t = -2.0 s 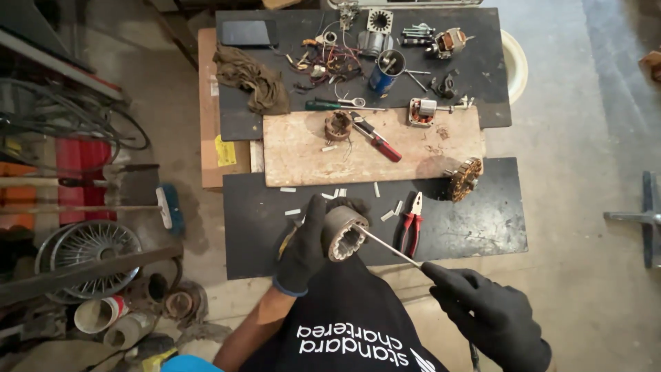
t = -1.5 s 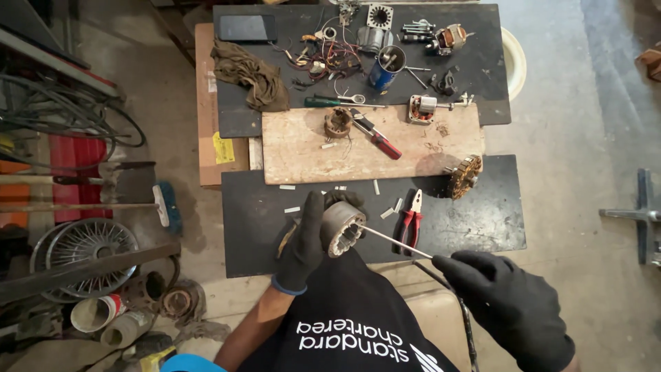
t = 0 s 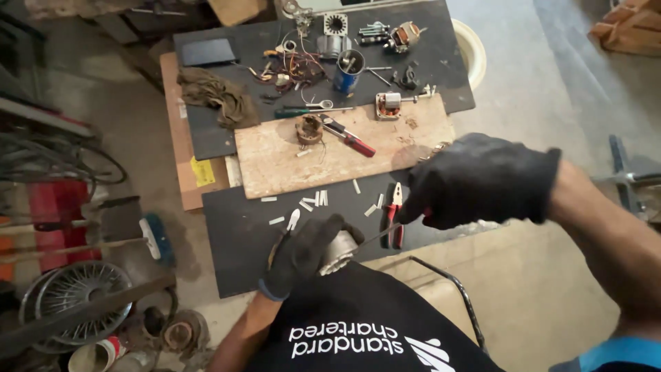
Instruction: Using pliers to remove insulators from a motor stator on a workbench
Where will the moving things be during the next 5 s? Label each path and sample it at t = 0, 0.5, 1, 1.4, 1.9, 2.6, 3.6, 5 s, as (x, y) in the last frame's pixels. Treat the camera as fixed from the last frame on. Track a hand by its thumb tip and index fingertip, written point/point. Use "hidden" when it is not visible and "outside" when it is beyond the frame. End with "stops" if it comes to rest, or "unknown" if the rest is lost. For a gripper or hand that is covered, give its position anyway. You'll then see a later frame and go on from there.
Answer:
cylindrical slotted metal motor stator: (336, 251) (351, 250) (316, 216) (311, 215) (273, 240) (278, 263) (277, 280) (235, 252)
red-handled screwdriver: (398, 224) (390, 229) (422, 180) (375, 200) (334, 218) stops
red-and-black combination pliers: (393, 215) (393, 215) (393, 215) (393, 215) (394, 210) (365, 259) (338, 295) (305, 273)
left hand: (322, 230)/(353, 231) (354, 236)/(359, 205) (278, 187)/(323, 188) (280, 200)/(301, 186) (235, 235)/(255, 214) (250, 266)/(278, 239) (260, 285)/(278, 257) (203, 252)/(229, 221)
right hand: (429, 222)/(398, 219) (413, 229)/(384, 225) (427, 192)/(420, 182) (344, 220)/(343, 205) (385, 214)/(396, 213) (375, 257)/(363, 246) (354, 313)/(342, 292) (328, 275)/(325, 277)

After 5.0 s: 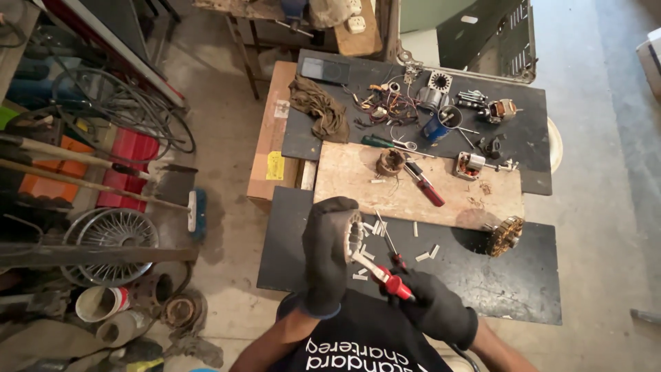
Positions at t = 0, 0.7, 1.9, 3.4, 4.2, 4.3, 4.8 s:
cylindrical slotted metal motor stator: (349, 237) (347, 236) (361, 249) (363, 240) (366, 253) (369, 257) (375, 250)
red-and-black combination pliers: (391, 282) (407, 280) (421, 296) (408, 296) (408, 314) (410, 316) (407, 294)
left hand: (327, 225)/(348, 208) (313, 210)/(349, 205) (346, 207)/(381, 228) (343, 203)/(375, 218) (372, 222)/(395, 243) (370, 237)/(386, 241) (364, 217)/(394, 231)
right hand: (393, 297)/(391, 297) (415, 321)/(393, 287) (438, 312)/(438, 314) (435, 325)/(429, 322) (411, 331)/(403, 327) (416, 336)/(417, 335) (430, 328)/(397, 319)

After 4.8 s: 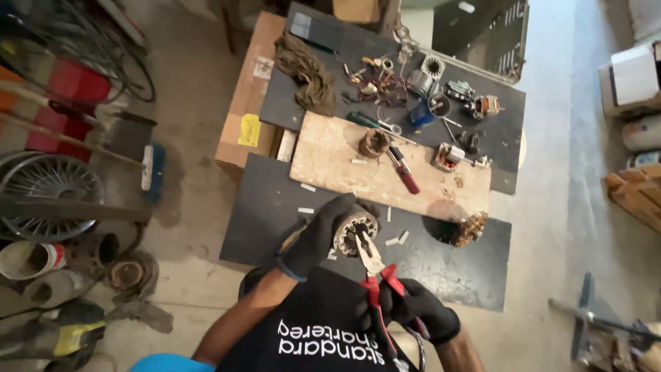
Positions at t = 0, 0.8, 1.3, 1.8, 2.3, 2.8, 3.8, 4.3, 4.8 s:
cylindrical slotted metal motor stator: (355, 232) (352, 220) (357, 228) (359, 230) (359, 235) (357, 231) (355, 219) (354, 218) (386, 245)
red-and-black combination pliers: (380, 278) (376, 280) (380, 284) (389, 288) (403, 277) (388, 292) (396, 274) (403, 243) (412, 247)
left hand: (348, 197)/(377, 215) (329, 194)/(365, 196) (339, 198)/(370, 210) (344, 195)/(375, 214) (352, 213)/(371, 211) (347, 205)/(377, 211) (336, 189)/(370, 195) (340, 198)/(353, 196) (388, 242)/(390, 218)
right hand: (401, 314)/(368, 302) (398, 314)/(394, 304) (392, 313)/(384, 302) (407, 310)/(382, 304) (421, 298)/(424, 304) (403, 315)/(386, 306) (404, 298)/(393, 293) (403, 256)/(405, 255) (370, 281)/(411, 225)

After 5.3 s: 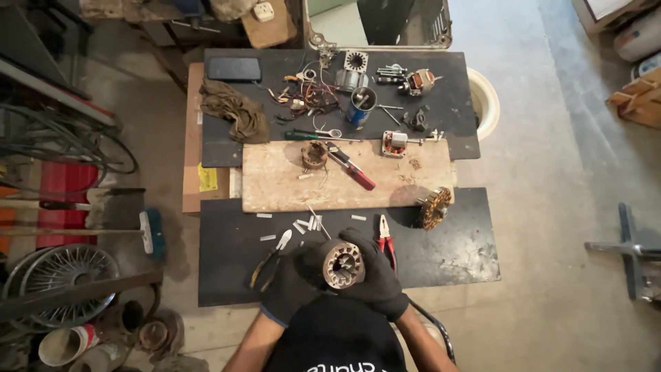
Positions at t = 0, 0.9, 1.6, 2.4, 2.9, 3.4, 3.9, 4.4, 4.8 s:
cylindrical slotted metal motor stator: (342, 265) (338, 238) (340, 265) (341, 310) (364, 297) (358, 280) (319, 258) (304, 236) (316, 232)
red-and-black combination pliers: (385, 243) (385, 243) (385, 243) (385, 243) (385, 243) (385, 243) (386, 240) (395, 240) (384, 272)
left hand: (309, 238)/(331, 235) (305, 225)/(318, 222) (311, 262)/(322, 255) (341, 302)/(353, 294) (334, 270)/(339, 256) (299, 242)/(325, 238) (324, 226)/(342, 231) (290, 196)/(321, 194) (280, 204)/(327, 194)
right hand: (333, 285)/(344, 235) (335, 253)/(336, 204) (344, 283)/(335, 234) (347, 328)/(340, 282) (351, 324)/(365, 271) (353, 299)/(362, 249) (380, 249)/(395, 237) (394, 248)/(389, 244) (395, 293)/(367, 276)

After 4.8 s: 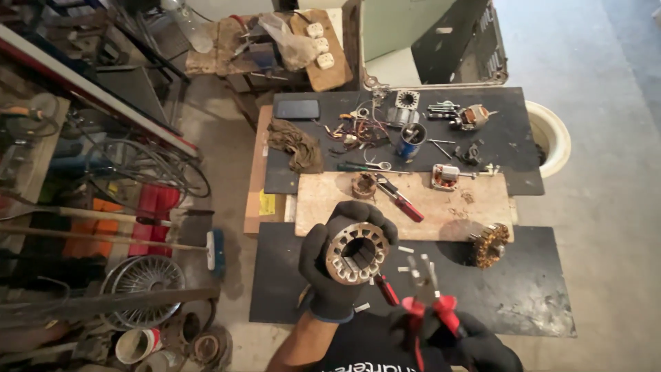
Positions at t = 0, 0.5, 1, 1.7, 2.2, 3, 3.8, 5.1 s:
cylindrical slotted metal motor stator: (355, 252) (365, 269) (364, 271) (359, 270) (364, 286) (351, 285) (364, 267) (355, 265)
red-and-black combination pliers: (429, 308) (424, 321) (436, 317) (429, 327) (420, 320) (426, 323) (420, 322) (417, 308)
left hand: (325, 224)/(367, 218) (335, 239)/(383, 237) (344, 241)/(394, 245) (330, 244)/(371, 237) (337, 264)/(387, 259) (316, 287)/(361, 261) (367, 245)/(390, 253) (324, 249)/(359, 238)
right hand: (436, 326)/(407, 307) (462, 358)/(435, 353) (464, 342)/(451, 343) (461, 358)/(435, 352) (441, 352)/(427, 349) (458, 352)/(456, 349) (417, 338)/(411, 341) (441, 345)/(408, 339)

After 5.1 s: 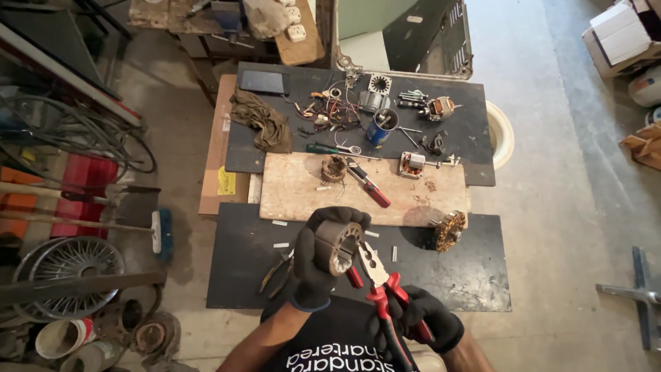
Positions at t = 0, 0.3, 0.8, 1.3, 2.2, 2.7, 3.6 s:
cylindrical slotted metal motor stator: (339, 247) (339, 248) (350, 243) (333, 261) (344, 253) (341, 266) (341, 256)
red-and-black combination pliers: (385, 289) (390, 289) (392, 291) (412, 281) (393, 294) (387, 286) (376, 316)
left hand: (307, 230)/(343, 219) (312, 234)/(345, 225) (338, 215)/(368, 224) (347, 252)/(350, 251) (328, 227)/(361, 231) (357, 240)/(356, 270) (301, 227)/(343, 225)
right hand: (411, 324)/(379, 319) (409, 316)/(397, 318) (393, 306)/(387, 306) (412, 299)/(401, 295) (409, 317)/(393, 316) (402, 299)/(401, 292) (406, 345)/(384, 331)

